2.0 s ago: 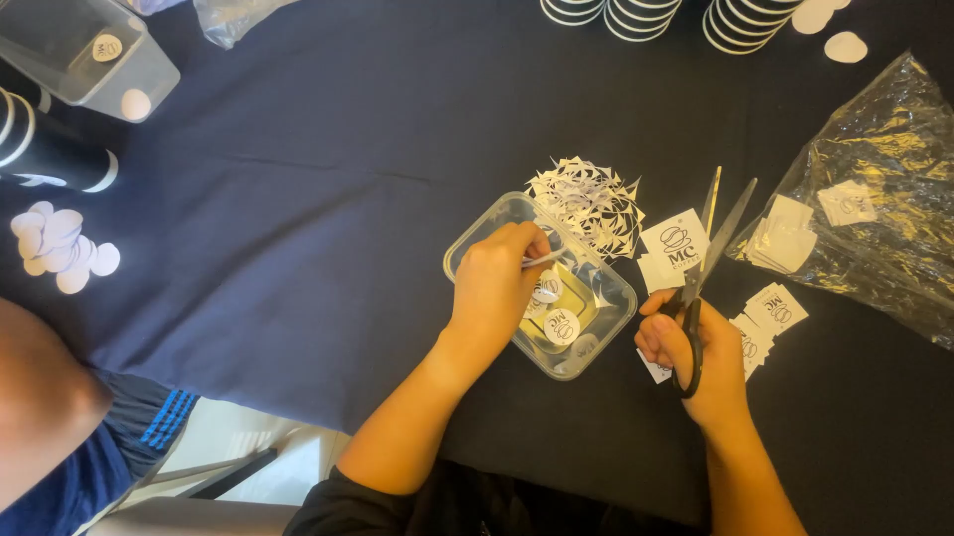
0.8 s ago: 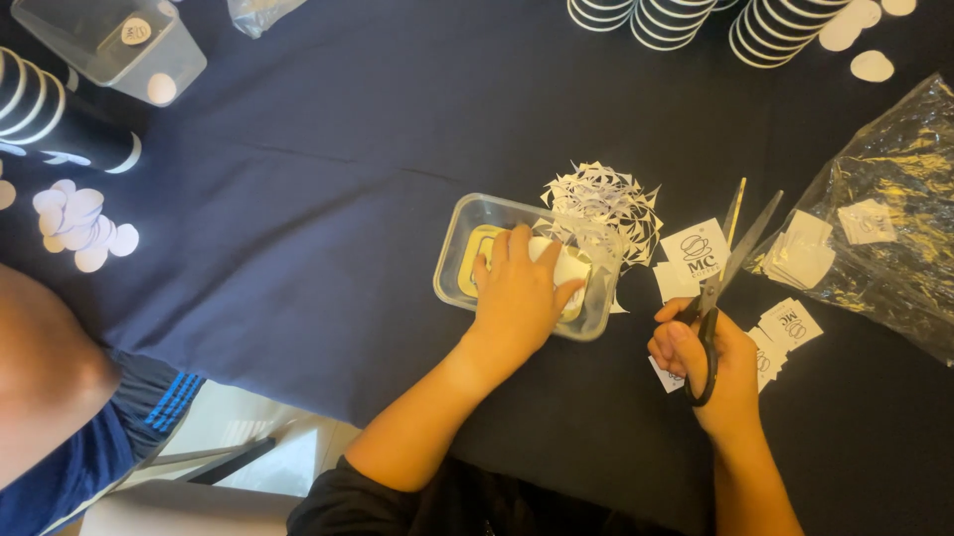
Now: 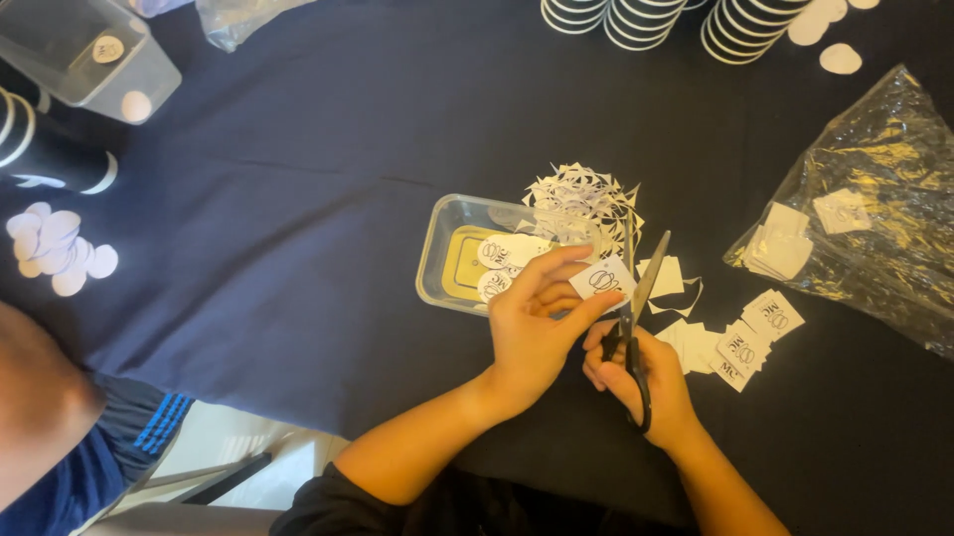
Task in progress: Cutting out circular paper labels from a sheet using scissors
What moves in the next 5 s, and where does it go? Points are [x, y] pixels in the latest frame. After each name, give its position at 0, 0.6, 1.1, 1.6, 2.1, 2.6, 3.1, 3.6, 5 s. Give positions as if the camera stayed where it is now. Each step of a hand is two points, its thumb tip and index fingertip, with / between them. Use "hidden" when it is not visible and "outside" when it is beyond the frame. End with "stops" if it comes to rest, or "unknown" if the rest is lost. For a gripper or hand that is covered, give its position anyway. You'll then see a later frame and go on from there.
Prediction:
white MC logo paper label: [604, 281] [612, 286] [618, 280] [621, 282] [627, 285] [622, 281] [615, 278] stops
left hand: [614, 298]/[592, 262] [618, 302]/[602, 272] [615, 297]/[591, 260] [618, 288]/[605, 255] [617, 295]/[606, 262] [612, 291]/[601, 258] [602, 284]/[589, 251] [616, 295]/[601, 244] [613, 294]/[596, 251]
right hand: [599, 365]/[590, 347] [601, 358]/[591, 350] [606, 351]/[604, 352] [605, 351]/[597, 342] [603, 350]/[591, 348] [606, 348]/[597, 349] [598, 350]/[595, 357] [596, 348]/[593, 348] [604, 345]/[600, 351]

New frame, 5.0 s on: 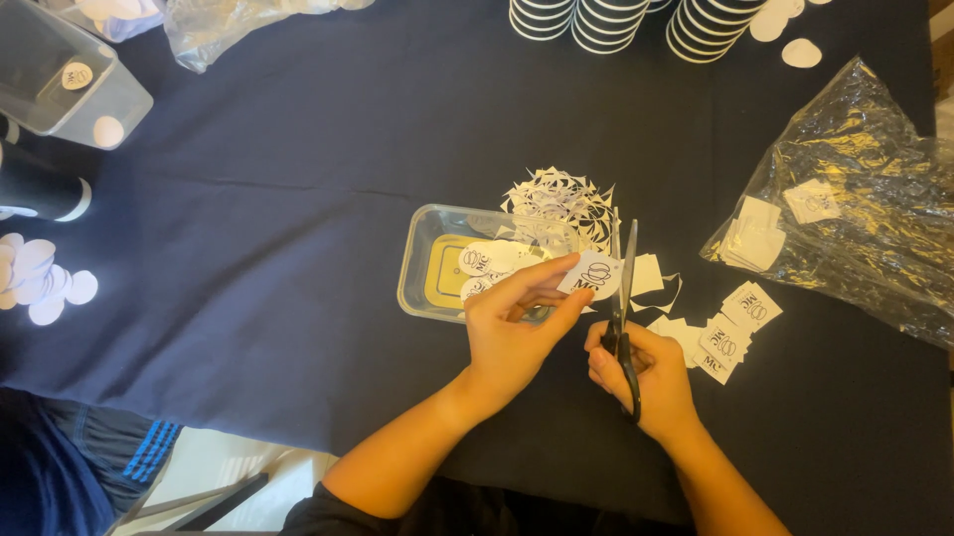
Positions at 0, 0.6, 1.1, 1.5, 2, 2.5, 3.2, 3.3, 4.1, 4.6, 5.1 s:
left hand: [589, 296]/[569, 254] [586, 294]/[574, 254] [585, 288]/[576, 260] [587, 291]/[582, 259] [582, 285]/[573, 258] [582, 287]/[574, 256] [582, 286]/[582, 257] [579, 286]/[580, 257] [576, 289]/[579, 263] stops

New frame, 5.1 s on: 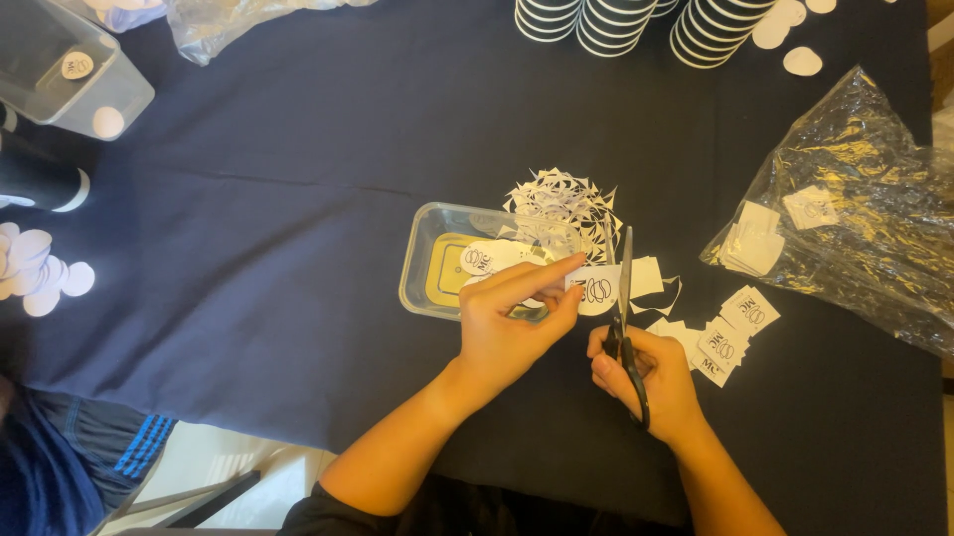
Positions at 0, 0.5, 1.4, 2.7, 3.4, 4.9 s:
white MC logo paper label: [592, 289] [602, 276] [601, 275] [603, 269] [607, 273] [613, 281]
left hand: [575, 285]/[580, 259] [586, 295]/[570, 248] [585, 293]/[572, 249] [591, 294]/[575, 250] [596, 301]/[586, 258] [602, 307]/[596, 270]

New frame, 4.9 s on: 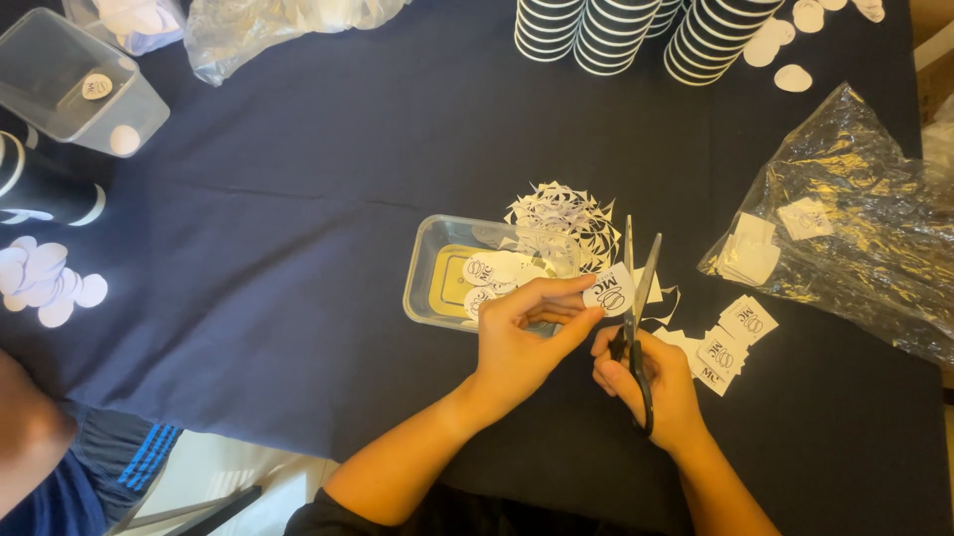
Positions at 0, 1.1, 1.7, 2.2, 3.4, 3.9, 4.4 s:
left hand: [599, 316]/[593, 280] [583, 301]/[580, 266] [590, 309]/[590, 276] [582, 300]/[583, 271] [573, 300]/[584, 276] [569, 292]/[569, 266] [582, 301]/[576, 271]

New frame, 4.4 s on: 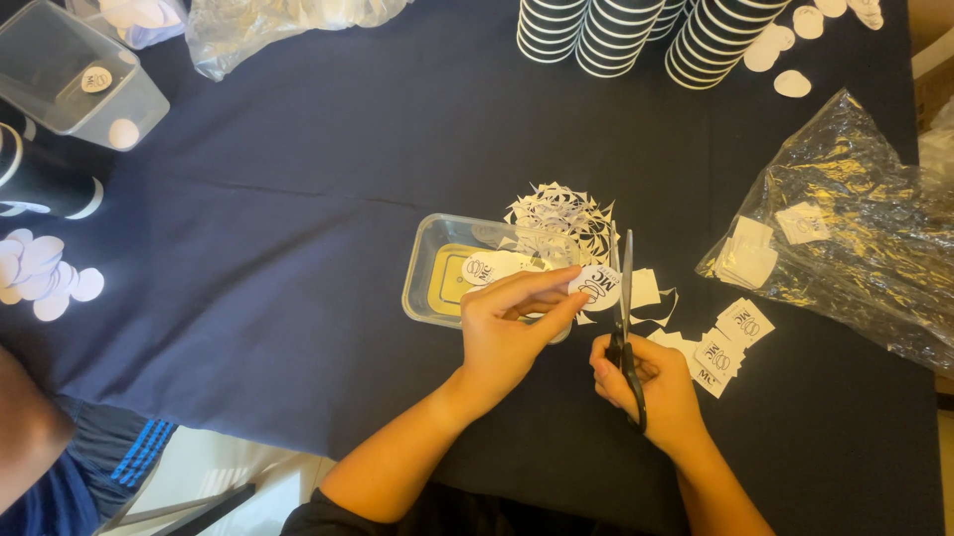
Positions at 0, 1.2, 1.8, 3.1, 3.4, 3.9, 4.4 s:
black-handled scissors: [622, 325] [623, 327] [647, 322] [650, 279] [658, 277] [680, 276] [642, 285]
clear plastic tub with yellow base: [490, 275] [490, 275] [490, 275] [518, 278] [526, 253] [543, 262] [514, 273]
white MC logo paper label: [595, 287] [590, 292] [510, 279] hidden hidden hidden hidden
square white MC logo paper label: [644, 287] [644, 287] [644, 287] [650, 295] [655, 298] [658, 296] [662, 302]
left hand: [583, 301]/[578, 271] [577, 294]/[579, 268] [532, 265]/[543, 250] [597, 308]/[588, 273] [585, 310]/[591, 299] [632, 330]/[638, 306] [567, 334]/[588, 291]
right hand: [590, 361]/[596, 374] [600, 366]/[606, 377] [633, 356]/[610, 360] [631, 299]/[667, 276] [638, 297]/[673, 274] [660, 300]/[694, 279] [616, 308]/[664, 285]

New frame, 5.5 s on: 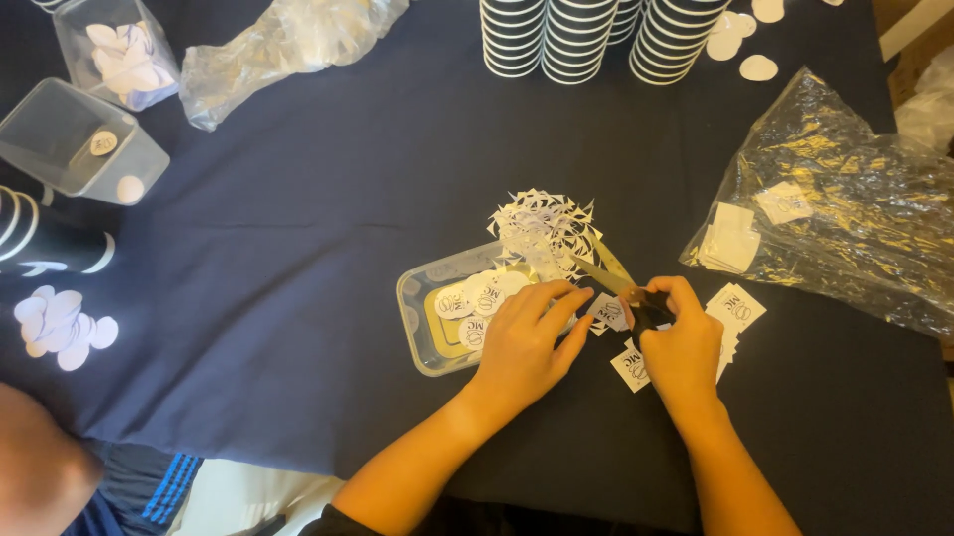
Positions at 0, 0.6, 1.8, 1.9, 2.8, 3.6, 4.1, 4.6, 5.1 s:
black-handled scissors: [632, 292] [722, 282] [626, 299] [611, 304] [590, 310] [594, 325] [596, 325] [593, 322] [598, 317]
square white MC logo paper label: [608, 311] [626, 303] [531, 264] [535, 266] [524, 267] [553, 287] [549, 289] [547, 288] [552, 280]
left hand: [587, 315]/[587, 293] [583, 308]/[589, 292] [542, 281]/[531, 249] [543, 282]/[532, 249] [528, 276]/[520, 252] [562, 301]/[558, 276] [562, 303]/[558, 276] [560, 301]/[556, 275] [558, 297]/[540, 266]
right hand: [622, 304]/[646, 293] [646, 288]/[684, 289] [591, 327]/[593, 306] [576, 339]/[582, 305] [565, 355]/[563, 314] [573, 372]/[560, 336] [571, 369]/[561, 336] [571, 362]/[563, 338] [567, 358]/[562, 338]

